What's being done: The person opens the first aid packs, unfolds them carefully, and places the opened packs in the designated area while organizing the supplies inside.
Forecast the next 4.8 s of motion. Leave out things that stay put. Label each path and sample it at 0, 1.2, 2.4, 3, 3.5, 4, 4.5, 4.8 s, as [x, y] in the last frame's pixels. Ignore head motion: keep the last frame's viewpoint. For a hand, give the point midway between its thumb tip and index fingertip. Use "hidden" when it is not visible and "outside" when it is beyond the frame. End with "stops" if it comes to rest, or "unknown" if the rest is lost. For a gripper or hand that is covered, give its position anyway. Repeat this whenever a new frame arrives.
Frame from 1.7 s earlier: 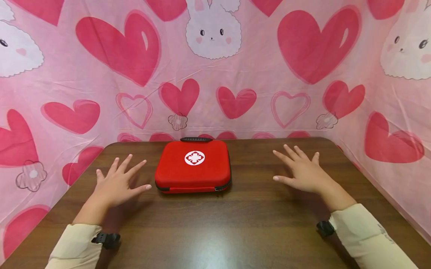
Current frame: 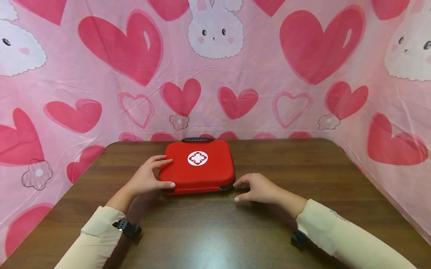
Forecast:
left hand: [171, 172] [174, 173] [174, 173] [170, 171] [161, 166] [172, 163] [174, 166] [174, 166]
right hand: [235, 195] [236, 190] [242, 168] [241, 171] [232, 187] [224, 195] [228, 192] [240, 181]

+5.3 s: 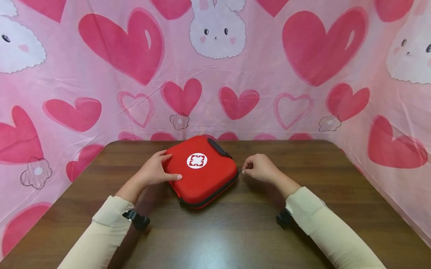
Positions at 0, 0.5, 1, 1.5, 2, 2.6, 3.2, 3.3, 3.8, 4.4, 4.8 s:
left hand: [174, 165] [175, 163] [175, 160] [171, 164] [174, 169] [179, 172] [181, 172] [181, 172] [172, 164] [166, 166] [167, 161]
right hand: [244, 174] [240, 167] [238, 168] [237, 177] [228, 189] [229, 186] [240, 168] [241, 167] [241, 171] [239, 178] [237, 181]

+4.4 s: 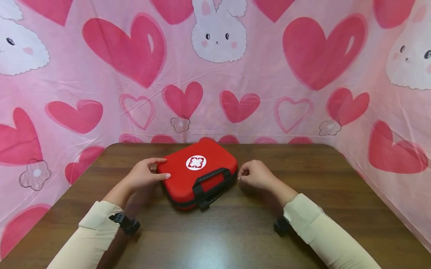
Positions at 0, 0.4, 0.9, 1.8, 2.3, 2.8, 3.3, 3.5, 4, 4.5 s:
left hand: [167, 168] [167, 163] [174, 163] [176, 163] [174, 162] [168, 161] [167, 162] [167, 159] [174, 162] [174, 162]
right hand: [240, 181] [238, 184] [239, 185] [244, 165] [245, 168] [244, 178] [239, 187] [235, 190] [234, 192] [249, 180]

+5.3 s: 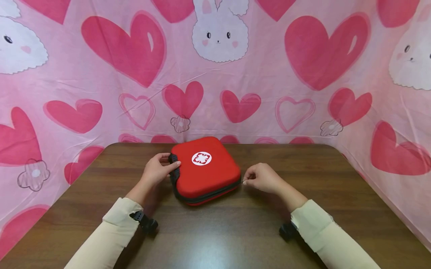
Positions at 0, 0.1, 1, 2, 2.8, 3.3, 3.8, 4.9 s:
left hand: [174, 160] [176, 160] [181, 163] [174, 172] [169, 186] [172, 186] [172, 185] [175, 183]
right hand: [246, 186] [243, 188] [244, 183] [232, 171] [203, 187] [200, 190] [201, 190] [216, 177]

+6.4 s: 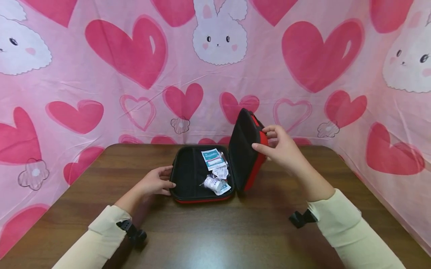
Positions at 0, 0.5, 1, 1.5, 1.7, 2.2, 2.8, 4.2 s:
red first aid case: [224, 164] [227, 166] [227, 171] [229, 173] stops
left hand: [173, 177] [171, 178] [167, 177] [167, 177] [167, 177] [167, 174] stops
right hand: [260, 138] [278, 146] [289, 167] [295, 187] [295, 188] [293, 179] [260, 158] [216, 159]

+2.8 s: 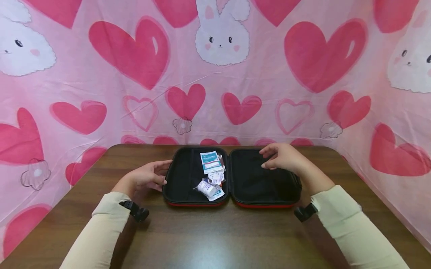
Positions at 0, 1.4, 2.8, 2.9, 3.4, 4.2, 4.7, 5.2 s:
teal and white flat packet: [211, 162] [211, 162] [208, 167] [208, 167] [213, 151] [238, 151] [244, 152] [256, 159]
right hand: [262, 161] [217, 161] [211, 173] [211, 172] [217, 154] [245, 150] [254, 153] [267, 154]

